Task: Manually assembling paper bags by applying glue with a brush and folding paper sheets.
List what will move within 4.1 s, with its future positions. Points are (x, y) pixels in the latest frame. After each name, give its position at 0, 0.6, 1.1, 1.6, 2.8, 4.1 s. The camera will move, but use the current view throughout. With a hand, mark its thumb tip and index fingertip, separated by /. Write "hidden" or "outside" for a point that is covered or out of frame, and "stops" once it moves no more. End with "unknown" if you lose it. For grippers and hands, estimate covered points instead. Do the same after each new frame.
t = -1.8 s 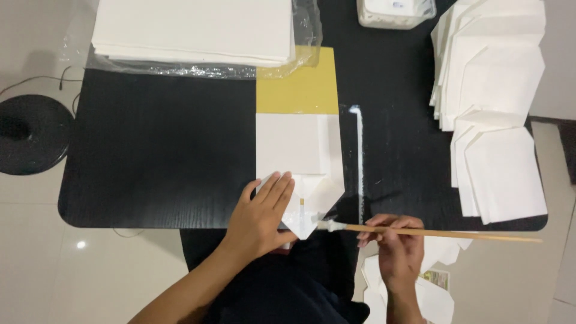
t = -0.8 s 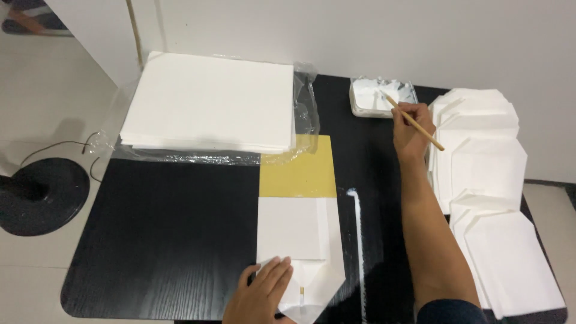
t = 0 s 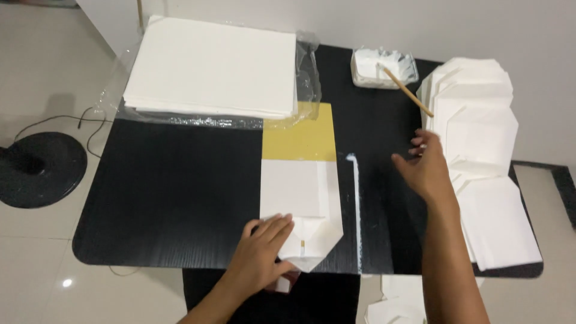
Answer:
white paper bag: (301, 211) (289, 234) (289, 236) (293, 222) (277, 237) (223, 269)
yellow cardboard template: (299, 138) (299, 138) (299, 138) (299, 138) (291, 156) (274, 225)
left hand: (297, 267)/(292, 225) (282, 295)/(279, 248) (287, 287)/(278, 247) (289, 254)/(287, 218) (273, 295)/(276, 267) (204, 286)/(207, 292)
right hand: (397, 159)/(418, 134) (305, 293)/(321, 253) (301, 285)/(320, 256) (298, 257)/(311, 232) (305, 278)/(306, 243) (269, 266)/(268, 237)

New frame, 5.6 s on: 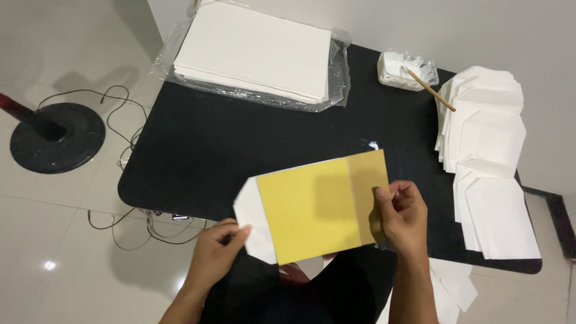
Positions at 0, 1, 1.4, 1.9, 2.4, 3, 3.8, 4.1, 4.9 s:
white paper bag: (256, 221) (292, 226) (400, 234) (485, 231) (492, 221) (501, 219) stops
yellow cardboard template: (324, 206) (308, 159) (311, 167) (311, 167) (324, 164) (321, 169) (314, 186) (318, 155) (326, 139)
left hand: (248, 231)/(246, 243) (250, 204)/(248, 211) (388, 214)/(388, 212) (382, 243)/(380, 236) (322, 197)/(318, 188) (300, 203)/(282, 171) (308, 202)/(293, 170) (314, 159)/(300, 130) (303, 120)/(301, 102)
right hand: (380, 191)/(385, 194) (334, 126)/(333, 115) (434, 229)/(431, 208) (517, 222)/(534, 214) (530, 220)/(538, 214) (329, 210)/(341, 190) (317, 211)/(333, 186) (315, 205)/(332, 185) (321, 195)/(335, 180)

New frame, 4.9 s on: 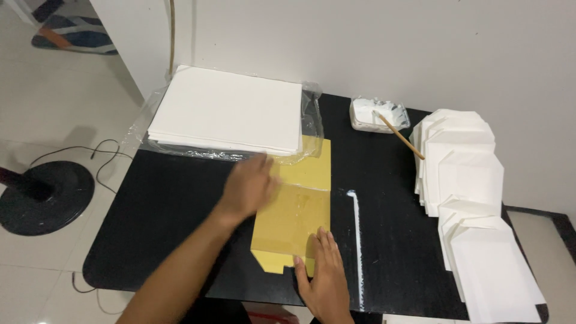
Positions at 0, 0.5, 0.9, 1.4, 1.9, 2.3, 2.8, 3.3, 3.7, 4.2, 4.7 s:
white paper sheet: hidden (231, 107) (231, 107) (232, 105) (234, 108) (228, 174) (174, 223) (239, 234) (251, 234) (258, 237) (259, 238)
left hand: (275, 179)/(271, 161) (248, 144)/(247, 130) (238, 135)/(239, 138) (251, 134)/(241, 135) (245, 129)/(244, 127) (217, 216)/(226, 189) (190, 257)/(185, 231) (242, 275)/(237, 228) (257, 284)/(244, 227) (266, 290)/(254, 232) (273, 291)/(255, 232)
right hand: (298, 260)/(313, 240) (298, 258)/(312, 240) (299, 258)/(314, 238) (299, 258)/(315, 238) (301, 259)/(318, 237) (294, 277)/(303, 247) (328, 239)/(330, 240) (314, 271)/(307, 242) (302, 289)/(309, 240) (299, 288)/(317, 238) (300, 284)/(319, 240)

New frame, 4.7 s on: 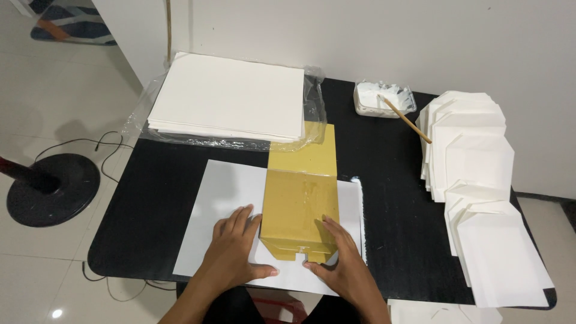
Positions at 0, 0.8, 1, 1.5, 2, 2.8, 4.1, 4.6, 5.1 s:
yellow cardboard template: (301, 193) (299, 192) (300, 192) (300, 193) (309, 157) stops
white paper sheet: (261, 224) (259, 224) (258, 224) (258, 226) (257, 230) (257, 230) (257, 230) (301, 226) (304, 227)
left hand: (276, 276)/(257, 218) (279, 276)/(257, 219) (278, 275)/(257, 218) (277, 275)/(257, 218) (276, 274)/(257, 218) (278, 271)/(257, 216) (171, 279)/(204, 281) (288, 220)/(278, 192) (300, 223)/(287, 188)
right hand: (303, 269)/(322, 225) (301, 266)/(326, 227) (300, 266)/(323, 230) (301, 266)/(321, 233) (302, 266)/(320, 236) (303, 266)/(320, 239) (319, 253)/(322, 236) (333, 248)/(325, 234) (329, 241)/(330, 224)

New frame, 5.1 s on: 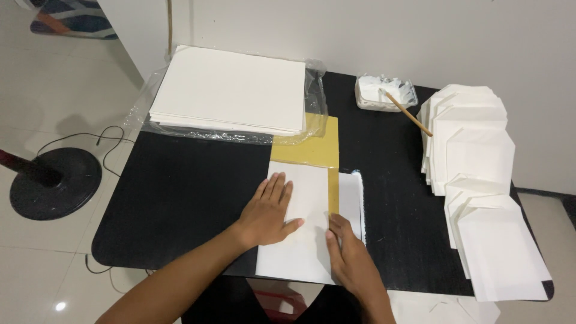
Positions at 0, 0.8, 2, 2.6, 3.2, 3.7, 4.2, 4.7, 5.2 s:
left hand: (301, 218)/(288, 184) (297, 207)/(286, 179) (299, 214)/(289, 180) (300, 214)/(290, 185) (303, 235)/(293, 199) (300, 265)/(291, 200) (299, 271)/(289, 208) (303, 247)/(305, 208) (323, 227)/(325, 192)
right hand: (330, 236)/(331, 220) (331, 253)/(328, 242) (336, 257)/(333, 223) (362, 282)/(356, 301) (349, 275)/(359, 272) (349, 246)/(363, 235) (346, 221)/(359, 216) (326, 221)/(331, 205) (327, 215)/(329, 206)

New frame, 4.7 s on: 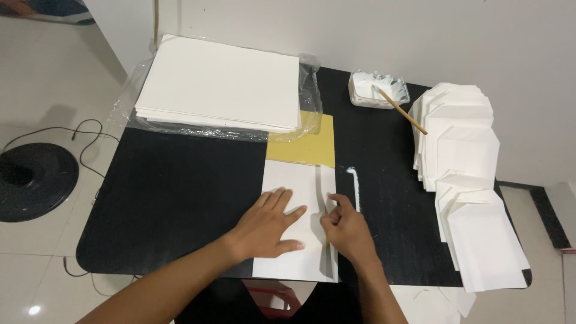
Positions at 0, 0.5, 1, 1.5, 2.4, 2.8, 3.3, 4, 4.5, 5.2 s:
wooden glue brush: (400, 110) (400, 110) (400, 110) (400, 110) (400, 110) (400, 110) (400, 110) (415, 99) (416, 95) (468, 93)
white paper sheet: (298, 221) (298, 221) (297, 220) (298, 220) (302, 219) (302, 219) (306, 222) (315, 207) stops
left hand: (304, 246)/(304, 207) (324, 225)/(324, 189) (323, 228)/(321, 190) (321, 234)/(318, 184) (327, 228)/(322, 184) (326, 228)/(321, 182) (326, 207)/(336, 185) (324, 212)/(342, 195) (327, 208)/(344, 193) (335, 214)/(343, 194)
right hand: (326, 219)/(330, 202) (327, 213)/(328, 203) (332, 229)/(329, 207) (326, 271)/(333, 233) (338, 189)/(333, 172) (334, 265)/(344, 214) (400, 195)/(418, 180) (413, 101)/(410, 95) (423, 94)/(415, 93) (483, 84)/(468, 91)

